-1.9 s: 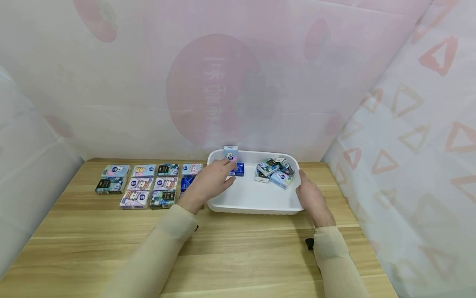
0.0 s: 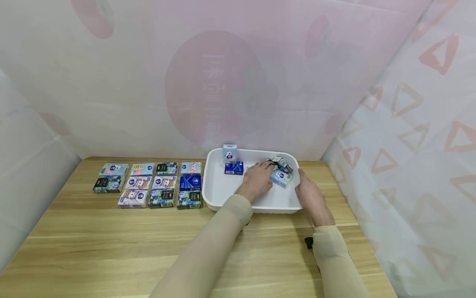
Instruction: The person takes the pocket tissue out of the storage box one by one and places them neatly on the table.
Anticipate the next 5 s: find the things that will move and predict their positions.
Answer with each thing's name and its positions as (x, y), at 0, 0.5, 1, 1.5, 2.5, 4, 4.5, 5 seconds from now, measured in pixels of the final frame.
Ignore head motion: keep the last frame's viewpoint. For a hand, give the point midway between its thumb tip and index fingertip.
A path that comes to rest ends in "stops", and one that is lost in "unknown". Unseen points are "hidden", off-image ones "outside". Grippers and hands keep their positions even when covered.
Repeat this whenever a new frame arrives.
dark floral tissue pack: (269, 166) (267, 167) (265, 168) (262, 169) (232, 164) (157, 167) (129, 172) (111, 181)
left hand: (265, 173) (262, 172) (259, 169) (255, 168) (226, 164) (154, 167) (128, 173) (106, 182)

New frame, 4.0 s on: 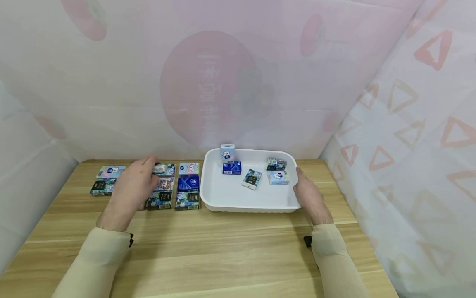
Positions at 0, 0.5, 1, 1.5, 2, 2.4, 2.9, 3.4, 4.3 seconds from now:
dark floral tissue pack: (155, 169) (127, 174) (109, 184) (105, 196) (104, 200) (102, 203) (102, 205) (103, 203) (99, 203)
left hand: (152, 169) (125, 176) (104, 184) (97, 194) (94, 202) (91, 206) (95, 208) (100, 203) (164, 180)

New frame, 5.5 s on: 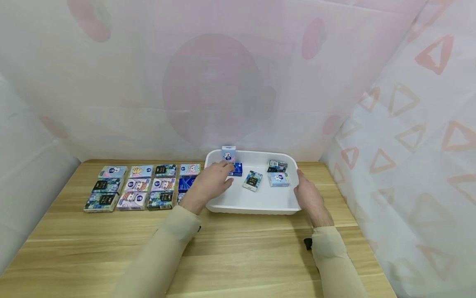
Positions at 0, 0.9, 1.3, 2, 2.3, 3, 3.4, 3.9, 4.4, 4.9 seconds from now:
dark floral tissue pack: (252, 180) (255, 179) (255, 181) (253, 186) (253, 184) (244, 182) (233, 180) (217, 182) (197, 191) (190, 203)
left hand: (228, 174) (253, 180) (253, 182) (249, 188) (248, 185) (239, 184) (230, 184) (215, 185) (196, 195) (188, 205)

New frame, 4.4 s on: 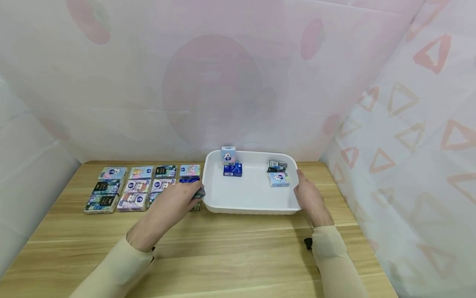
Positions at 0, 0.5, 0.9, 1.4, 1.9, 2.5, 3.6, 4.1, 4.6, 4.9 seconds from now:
dark floral tissue pack: (197, 192) (190, 204) (190, 212) (191, 218) (189, 224) (190, 218) stops
left hand: (196, 196) (188, 206) (189, 215) (190, 221) (183, 228) (187, 220) (182, 216) (195, 206) (221, 195) (236, 190)

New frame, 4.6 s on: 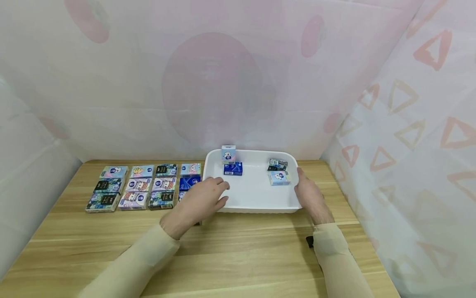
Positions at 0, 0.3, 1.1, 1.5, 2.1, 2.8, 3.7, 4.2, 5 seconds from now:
light blue tissue pack: (279, 178) (279, 178) (279, 178) (279, 178) (282, 177) hidden hidden hidden (229, 178)
left hand: (222, 194) (236, 189) (266, 182) (275, 184) (277, 185) (275, 186) (264, 186) (252, 181) (224, 183)

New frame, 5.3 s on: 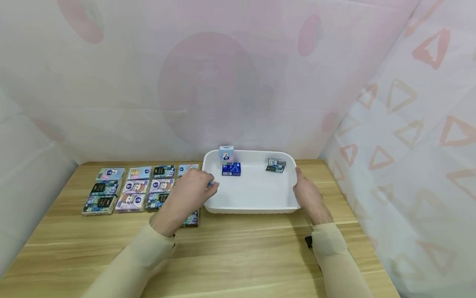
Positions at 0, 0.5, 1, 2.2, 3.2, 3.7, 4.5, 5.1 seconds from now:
light blue tissue pack: (210, 184) (184, 191) (167, 201) (160, 220) hidden hidden (157, 218) (157, 218)
left hand: (208, 187) (182, 195) (167, 204) (160, 221) (178, 209) (204, 194) (246, 181) (269, 176)

